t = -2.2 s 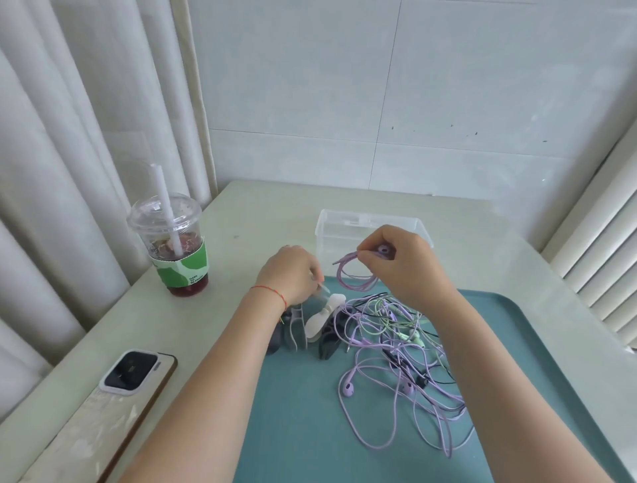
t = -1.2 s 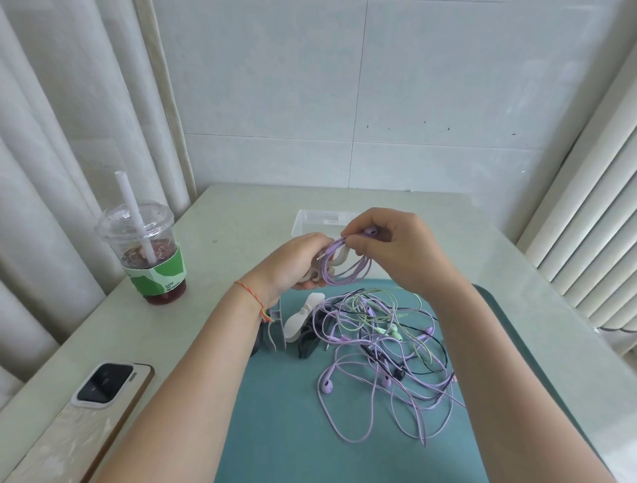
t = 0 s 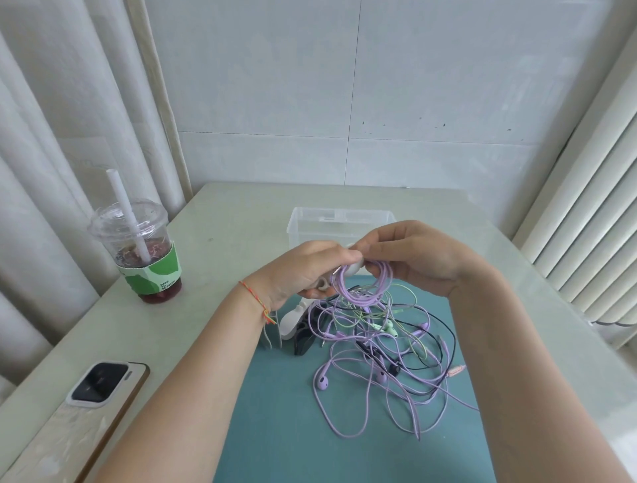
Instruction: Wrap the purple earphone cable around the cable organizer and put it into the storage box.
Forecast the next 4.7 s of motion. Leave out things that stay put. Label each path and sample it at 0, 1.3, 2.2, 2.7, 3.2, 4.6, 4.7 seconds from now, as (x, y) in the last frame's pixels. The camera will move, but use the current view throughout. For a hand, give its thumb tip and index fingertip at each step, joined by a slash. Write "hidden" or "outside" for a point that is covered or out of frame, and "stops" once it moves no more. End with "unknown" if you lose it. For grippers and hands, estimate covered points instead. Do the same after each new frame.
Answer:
coiled purple earphones: (362, 280) (348, 252) (349, 253) (343, 252) (340, 236) (340, 242) (340, 243)
white cable organizer: (343, 271) (344, 239) (343, 242) (336, 243) (329, 227) (332, 233) (333, 234)
left hand: (362, 254)/(337, 271) (346, 225)/(345, 235) (335, 223)/(345, 230) (331, 230)/(336, 233) (321, 220)/(322, 221) (323, 223)/(326, 230) (324, 225)/(327, 231)
right hand: (360, 255)/(354, 261) (355, 214)/(341, 234) (355, 239)/(345, 232) (358, 246)/(354, 220) (355, 243)/(355, 243) (355, 249)/(359, 242) (354, 255)/(358, 247)

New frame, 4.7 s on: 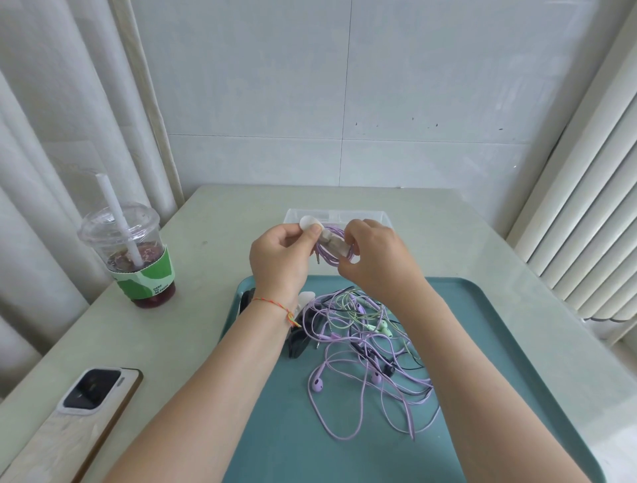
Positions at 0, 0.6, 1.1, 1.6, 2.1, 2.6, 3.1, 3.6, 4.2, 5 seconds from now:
coiled purple earphones: (332, 244) (332, 245) (316, 225) (327, 219) (320, 214) (317, 211) (316, 212) (332, 212) stops
white cable organizer: (325, 235) (326, 234) (307, 218) (318, 213) (311, 209) (308, 206) (308, 209) (328, 211) (326, 214) (323, 209)
left hand: (317, 226)/(319, 232) (319, 222)/(318, 225) (295, 212)/(297, 212) (302, 207)/(305, 206) (292, 204)/(301, 205) (288, 203)/(295, 202) (289, 201)/(293, 202) (311, 209)/(311, 207) (311, 210)/(307, 207) (306, 207)/(305, 205)
right hand: (347, 255)/(351, 247) (340, 257)/(349, 250) (343, 240)/(359, 222) (356, 221)/(344, 215) (348, 223)/(342, 215) (344, 220)/(342, 215) (339, 225)/(338, 221) (344, 215)/(353, 214) (340, 221)/(354, 216) (357, 215)/(345, 213)

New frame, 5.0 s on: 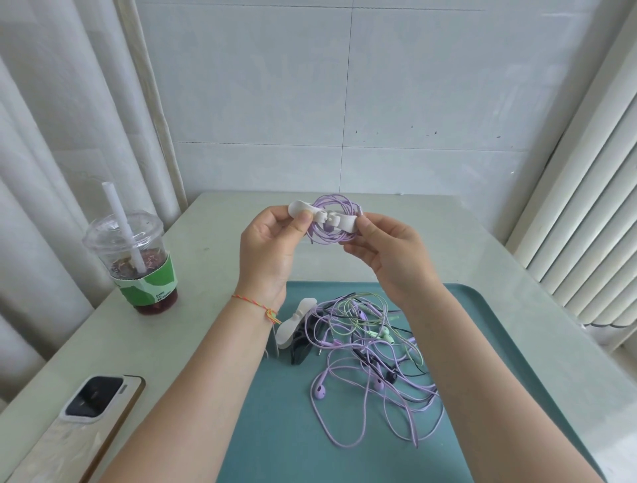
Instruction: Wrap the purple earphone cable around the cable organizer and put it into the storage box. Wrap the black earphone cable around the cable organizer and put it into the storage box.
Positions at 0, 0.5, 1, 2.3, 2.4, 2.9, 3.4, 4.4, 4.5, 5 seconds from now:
coiled purple earphones: (332, 219) (323, 214) (323, 226) (309, 244) (311, 243) (321, 236) (323, 231) (326, 215) (321, 226) (321, 263)
white cable organizer: (325, 216) (321, 209) (324, 218) (311, 228) (313, 228) (317, 220) (323, 217) (321, 203) (315, 215) (321, 249)
left hand: (309, 215)/(307, 212) (302, 213)/(308, 211) (307, 220)/(312, 216) (293, 220)/(297, 222) (295, 220)/(297, 221) (301, 220)/(309, 221) (304, 215)/(316, 215) (282, 227)/(280, 227) (288, 228)/(285, 227) (287, 234)/(287, 228)
right hand: (358, 222)/(347, 221) (345, 226)/(340, 222) (323, 245)/(332, 245) (344, 249)/(340, 247) (347, 248)/(340, 244) (346, 237)/(346, 235) (364, 226)/(351, 219) (329, 207)/(333, 215) (324, 215)/(328, 223) (331, 239)/(334, 244)

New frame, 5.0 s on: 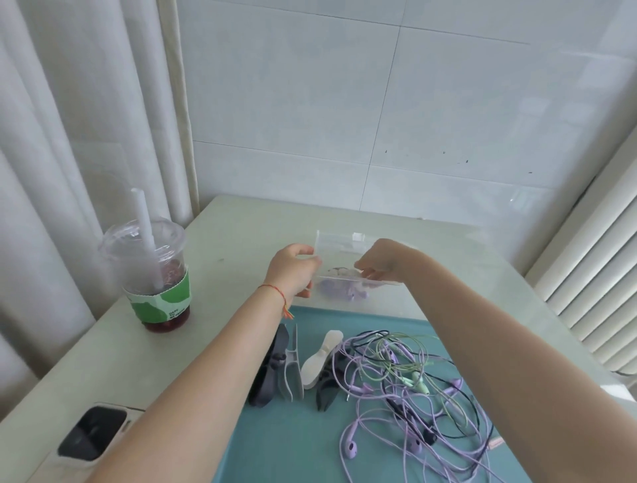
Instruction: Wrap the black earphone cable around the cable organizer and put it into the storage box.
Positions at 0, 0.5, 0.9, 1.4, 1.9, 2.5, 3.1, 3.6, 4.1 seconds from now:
black earphones: (414, 420) (414, 420) (417, 408) (422, 364) (419, 361) (422, 368) (422, 349) (419, 322) (415, 318)
left hand: (315, 258)/(314, 249) (328, 266)/(335, 264) (370, 320)/(390, 318) (363, 303)/(380, 287) (378, 297)/(385, 299) (401, 302)/(403, 300) (387, 282)/(387, 279) (346, 259)/(368, 280) (337, 308)/(378, 299)
right hand: (359, 266)/(361, 271) (358, 337)/(361, 333) (380, 329)/(377, 331) (447, 264)/(442, 268) (449, 262)/(442, 266) (421, 276)/(416, 285) (433, 282)/(431, 284) (476, 247)/(440, 282) (456, 263)/(439, 275)

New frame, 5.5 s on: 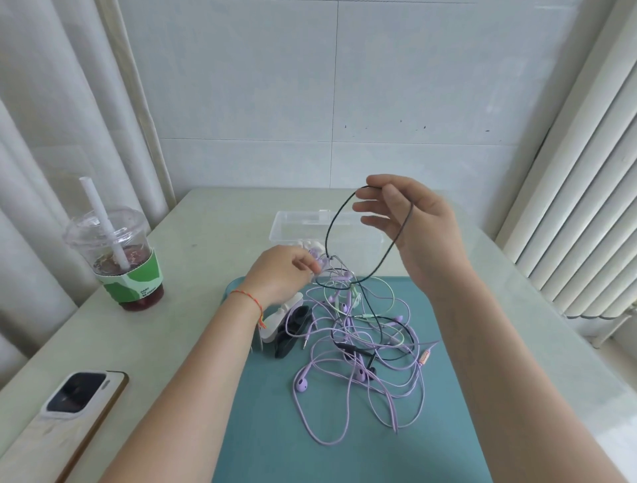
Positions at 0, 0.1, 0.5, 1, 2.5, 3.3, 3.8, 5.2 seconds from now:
black earphones: (363, 279) (363, 281) (365, 281) (364, 288) (349, 259) (332, 276) (340, 236) (329, 226)
left hand: (308, 271)/(321, 273) (298, 243)/(317, 241) (331, 261)/(338, 264) (353, 256)/(364, 266) (330, 246)/(339, 255) (318, 227)/(330, 234) (287, 207)/(299, 216) (285, 209)/(290, 213)
right hand: (386, 192)/(369, 184) (378, 196)/(361, 189) (391, 189)/(372, 174) (369, 212)/(348, 203) (363, 224)/(354, 228) (333, 256)/(336, 259) (342, 241)/(339, 251) (337, 279)/(340, 283)

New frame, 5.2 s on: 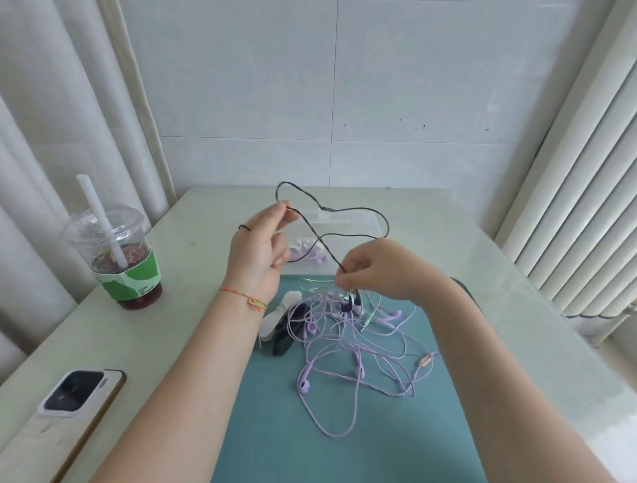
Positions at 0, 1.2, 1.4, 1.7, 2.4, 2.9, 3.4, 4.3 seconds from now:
black earphones: (328, 224) (356, 273) (357, 278) (349, 289) (373, 281) (350, 295) (349, 302) (353, 281)
left hand: (284, 207)/(289, 211) (277, 218)/(304, 244) (288, 233)/(309, 272) (338, 247)/(330, 284) (326, 239)/(345, 236) (310, 211)/(318, 198) (323, 220)/(332, 210) (329, 228)/(346, 242)
right hand: (336, 277)/(339, 281) (389, 221)/(394, 238) (390, 249)/(393, 244) (338, 262)/(313, 251) (352, 225)/(343, 229) (326, 246)/(334, 264) (319, 259)/(333, 276) (347, 233)/(335, 237)

